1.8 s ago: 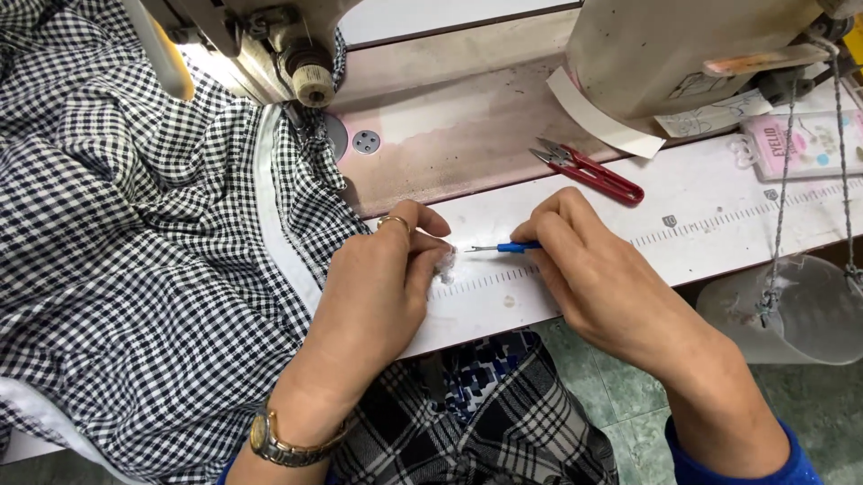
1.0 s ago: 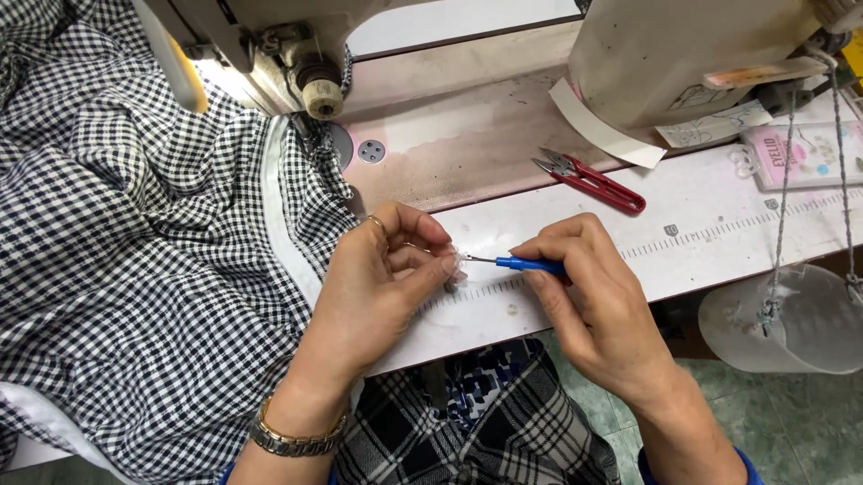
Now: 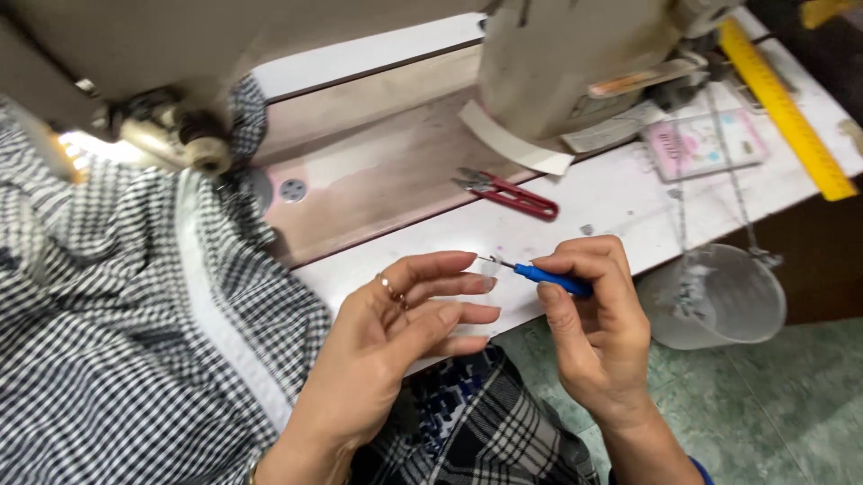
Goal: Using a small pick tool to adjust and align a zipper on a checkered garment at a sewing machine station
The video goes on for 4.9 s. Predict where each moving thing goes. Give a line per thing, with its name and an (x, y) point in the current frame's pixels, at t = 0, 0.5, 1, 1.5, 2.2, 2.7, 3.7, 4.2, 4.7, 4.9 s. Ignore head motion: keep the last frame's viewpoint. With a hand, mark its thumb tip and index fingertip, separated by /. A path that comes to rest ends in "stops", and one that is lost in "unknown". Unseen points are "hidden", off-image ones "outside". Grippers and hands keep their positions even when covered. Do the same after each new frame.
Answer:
blue seam ripper: (538, 275) (805, 303) (856, 280) (619, 241) (386, 225) stops
small wad of white thread scraps: (488, 267) (714, 280) (701, 283) hidden hidden hidden hidden hidden hidden hidden
black-and-white checkered garment: (128, 323) (128, 323) (128, 323) (128, 323) outside outside outside outside outside outside
left hand: (457, 307)/(473, 265) (489, 320)/(499, 282) (486, 312)/(497, 282) (511, 358)/(526, 343) (205, 344)/(223, 317) (173, 336)/(179, 344) (138, 299)/(107, 322) (232, 399)/(246, 346) (32, 431)/(83, 327) (70, 445)/(87, 316)
right hand: (548, 285)/(543, 265) (811, 308)/(802, 292) outside (637, 253)/(618, 238) (314, 321)/(299, 317) (312, 300)/(303, 302) (284, 295)/(293, 293) (258, 272)/(270, 291) (251, 294)/(218, 257) (223, 299)/(195, 269)

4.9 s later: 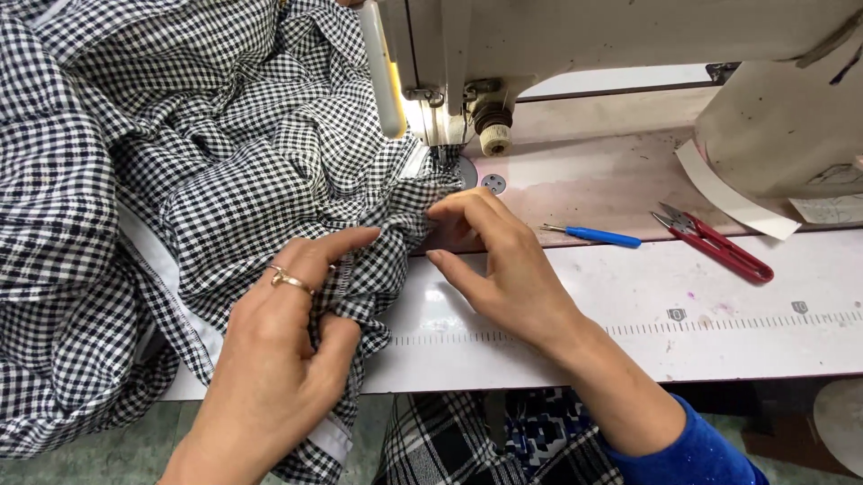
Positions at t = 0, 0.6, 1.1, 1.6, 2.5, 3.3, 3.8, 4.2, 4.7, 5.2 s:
black-and-white checkered garment: (229, 216) (227, 222) (231, 222) (244, 225) (236, 214) (251, 206) (263, 201) (269, 203) (273, 204) (264, 204)
left hand: (332, 323)/(372, 232) (344, 334)/(401, 265) (436, 346)/(461, 281) (415, 404)/(453, 339) (382, 255)/(387, 256) (416, 234)/(426, 222) (430, 251)/(448, 234) stops
right hand: (435, 253)/(426, 222) (437, 272)/(431, 261) (407, 353)/(382, 310) (498, 252)/(474, 247) (479, 297)/(504, 299) (461, 312)/(474, 303) (473, 303)/(488, 290) (467, 303)/(492, 297) stops

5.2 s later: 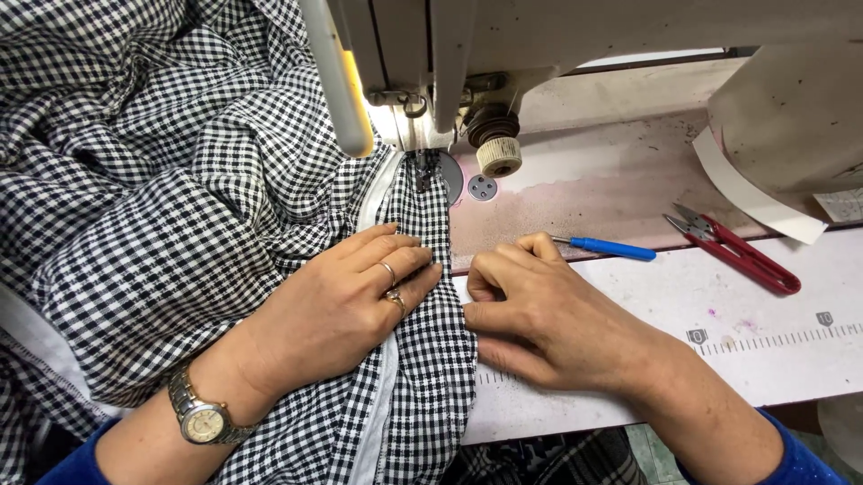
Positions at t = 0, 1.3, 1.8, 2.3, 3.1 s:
left hand: (421, 289)/(440, 269) (400, 290)/(438, 258) (398, 281)/(442, 256) (393, 288)/(443, 256) (395, 294)/(400, 305)
right hand: (470, 340)/(503, 337) (498, 123)/(497, 125) (501, 161)/(502, 161) (514, 182)/(516, 182) (495, 331)/(454, 322)

